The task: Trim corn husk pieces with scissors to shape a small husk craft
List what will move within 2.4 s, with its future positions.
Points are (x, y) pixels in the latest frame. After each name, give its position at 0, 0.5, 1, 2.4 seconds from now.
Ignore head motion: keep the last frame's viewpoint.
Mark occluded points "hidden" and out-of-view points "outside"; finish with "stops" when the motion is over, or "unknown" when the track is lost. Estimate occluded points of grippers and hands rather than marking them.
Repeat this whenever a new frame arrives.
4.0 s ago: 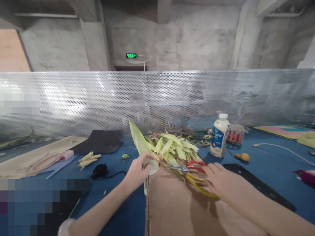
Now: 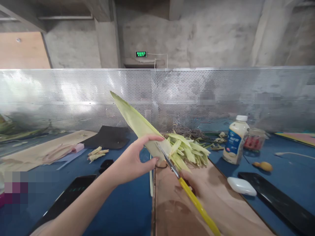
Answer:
long pale green corn husk: (139, 125) (141, 125) (143, 128) (146, 133)

